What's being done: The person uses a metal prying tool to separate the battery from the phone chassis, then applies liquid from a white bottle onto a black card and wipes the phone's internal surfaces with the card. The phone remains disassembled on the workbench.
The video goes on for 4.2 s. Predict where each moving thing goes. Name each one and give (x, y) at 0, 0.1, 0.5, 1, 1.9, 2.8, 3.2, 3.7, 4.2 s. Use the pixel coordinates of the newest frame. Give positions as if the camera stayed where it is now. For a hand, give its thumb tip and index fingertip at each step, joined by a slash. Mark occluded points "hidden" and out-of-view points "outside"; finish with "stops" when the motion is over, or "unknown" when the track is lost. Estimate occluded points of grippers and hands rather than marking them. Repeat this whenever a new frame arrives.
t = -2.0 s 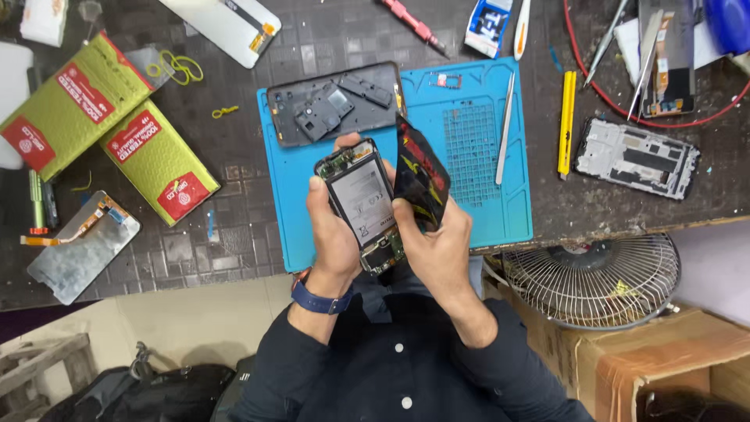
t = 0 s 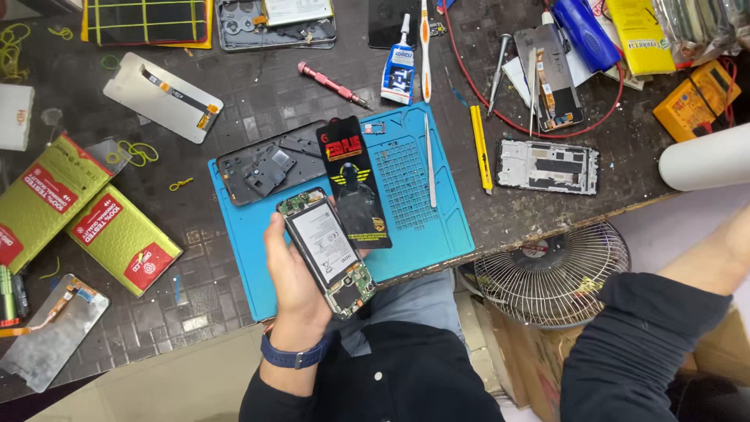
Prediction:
opened phone chassis with battery: (326, 252) (326, 250) (325, 249) (319, 242) (344, 253) (340, 249) stops
white cleaner bottle: (709, 161) (709, 161) (709, 161) (709, 161) hidden (399, 168) (390, 168) (406, 157) (551, 147)
small white bottle cap: hidden hidden hidden (636, 155) hidden (605, 159) stops
left hand: (275, 215)/(334, 196) (276, 215)/(337, 198) (271, 218)/(332, 195) (255, 216)/(315, 188) (301, 210)/(349, 202) (297, 202)/(348, 200) (298, 201)/(348, 200) (296, 199)/(349, 197) (291, 200)/(347, 196)

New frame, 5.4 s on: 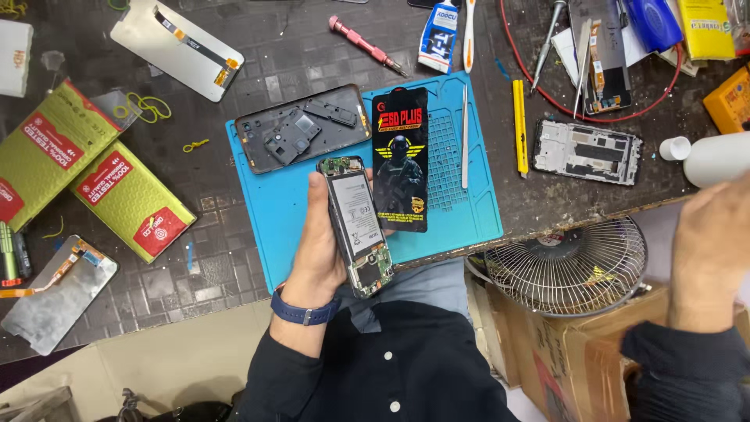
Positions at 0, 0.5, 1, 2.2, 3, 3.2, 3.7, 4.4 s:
white cleaner bottle: (720, 161) (706, 148) (664, 109) (467, 133) (499, 136) (499, 135) (486, 141) (476, 143)

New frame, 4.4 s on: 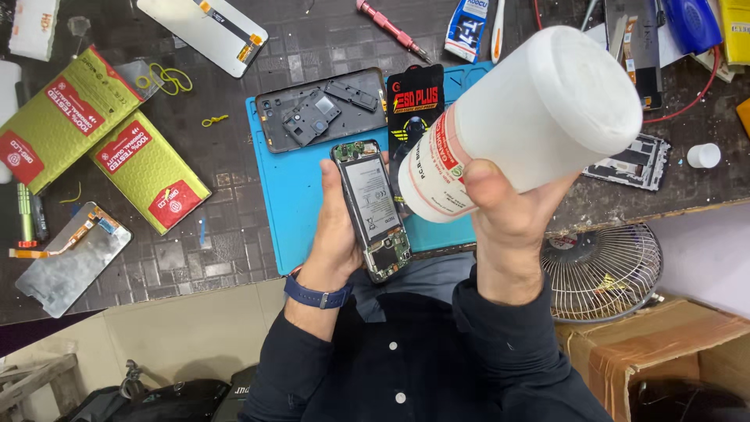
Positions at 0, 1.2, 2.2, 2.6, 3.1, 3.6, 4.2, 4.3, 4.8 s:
black ESD Plus card: (410, 127) (410, 127) (410, 127) (410, 127) (428, 138) (415, 154) (409, 170) (406, 169) (395, 191)
white cleaner bottle: (519, 123) (607, 133) (716, 116) stops
left hand: (321, 162)/(389, 157) (321, 162)/(389, 156) (325, 163)/(389, 157) (323, 163)/(388, 158) (331, 161)/(390, 153) (338, 161)/(374, 132) (336, 159)/(381, 144) stops
right hand: (475, 173)/(552, 75) (679, 124)/(608, 97) outside/(734, 45) outside/(712, 94) (411, 190)/(418, 176) (409, 199)/(421, 207) (411, 204)/(417, 217) (410, 205)/(418, 216) (407, 218)/(415, 216)

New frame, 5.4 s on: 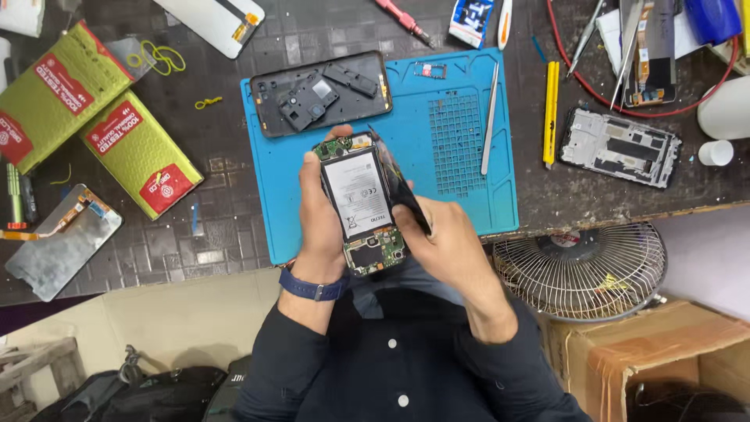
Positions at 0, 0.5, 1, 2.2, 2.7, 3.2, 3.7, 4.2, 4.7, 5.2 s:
black ESD Plus card: (401, 185) (371, 203) (370, 179) (409, 126) (402, 169) (404, 175) (396, 203) (409, 187) (411, 202) (411, 186)
left hand: (310, 150)/(353, 133) (301, 147)/(347, 128) (309, 151)/(358, 132) (328, 151)/(370, 135) (325, 154)/(367, 140) (322, 152)/(367, 136) (321, 155)/(365, 140) (311, 151)/(354, 133) (308, 154)/(350, 135) (306, 152)/(348, 132)
right hand: (397, 209)/(404, 217) (397, 225)/(404, 225) (391, 204)/(397, 211) (403, 167)/(410, 165) (395, 189)/(396, 175) (388, 189)/(394, 175) (396, 216)/(401, 212) (405, 210)/(416, 227) (399, 216)/(405, 220) (402, 214)/(416, 228)

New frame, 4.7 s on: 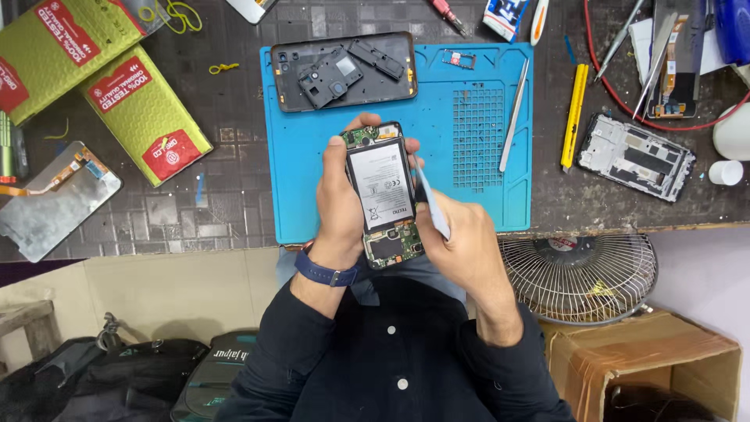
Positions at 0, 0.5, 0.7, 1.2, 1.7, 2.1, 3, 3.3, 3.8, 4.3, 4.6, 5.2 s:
opened phone chassis with battery: (382, 195) (381, 189) (382, 188) (390, 193) (398, 198) (398, 194) (389, 194) (388, 191) stops
black ESD Plus card: (431, 197) (434, 180) (432, 179) (433, 169) (440, 154) (435, 131) (438, 187) (462, 172) (476, 164) (458, 161) (442, 179) (447, 177)
left hand: (333, 135)/(379, 120) (332, 133)/(377, 116) (335, 130)/(381, 115) (349, 131)/(399, 125) (369, 134)/(422, 130) (370, 131)/(415, 120) (344, 130)/(384, 114) (342, 131)/(383, 113) (351, 131)/(386, 114) (350, 133)/(384, 120) (348, 132)/(381, 122) (348, 128)/(377, 119)
right hand: (420, 209)/(425, 214) (422, 209)/(434, 224) (424, 205)/(427, 214) (423, 189)/(423, 202) (428, 171)/(428, 186) (433, 162)/(433, 171) (426, 203)/(434, 216) (429, 203)/(435, 220) (442, 203)/(442, 211) (440, 201)/(432, 203) (436, 203)/(434, 202) (434, 205)/(443, 218)

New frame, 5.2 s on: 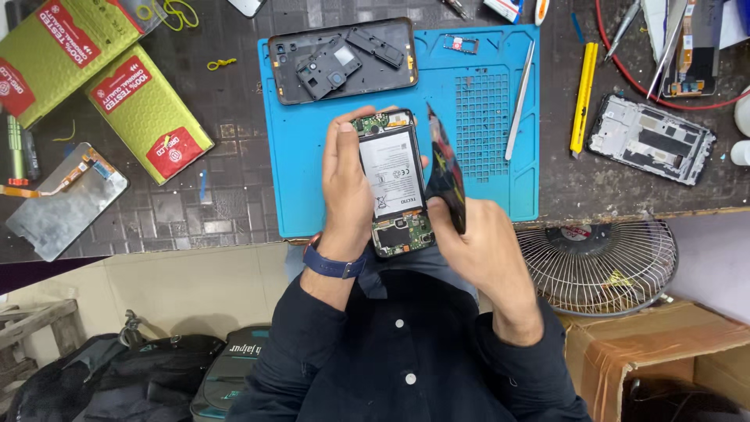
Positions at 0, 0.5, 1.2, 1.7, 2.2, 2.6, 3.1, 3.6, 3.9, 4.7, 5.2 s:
opened phone chassis with battery: (393, 183) (388, 185) (385, 184) (387, 187) (395, 188) (395, 184) (409, 197) (425, 207) (418, 210) (419, 204) (418, 202)
black ESD Plus card: (444, 170) (438, 170) (431, 172) (420, 161) (415, 142) (462, 112) (453, 107) stops
white cleaner bottle: (743, 115) (743, 115) (743, 115) (743, 115) (743, 115) (743, 115) (743, 115) outside outside (671, 102) (659, 102)
left hand: (344, 123)/(373, 112) (337, 125)/(370, 115) (333, 127)/(364, 115) (343, 121)/(376, 118) (354, 122)/(392, 119) (358, 118)/(412, 115) (362, 122)/(430, 130) (376, 124)/(448, 137) (370, 125)/(443, 136) (370, 117)/(440, 133) (370, 118)/(443, 132)
right hand: (435, 199)/(445, 212) (436, 199)/(443, 216) (433, 196)/(442, 213) (426, 197)/(422, 189) (424, 180)/(428, 190) (433, 162)/(427, 176) outside outside (688, 116)/(745, 65) (547, 138)/(547, 113) (531, 132)/(557, 111)

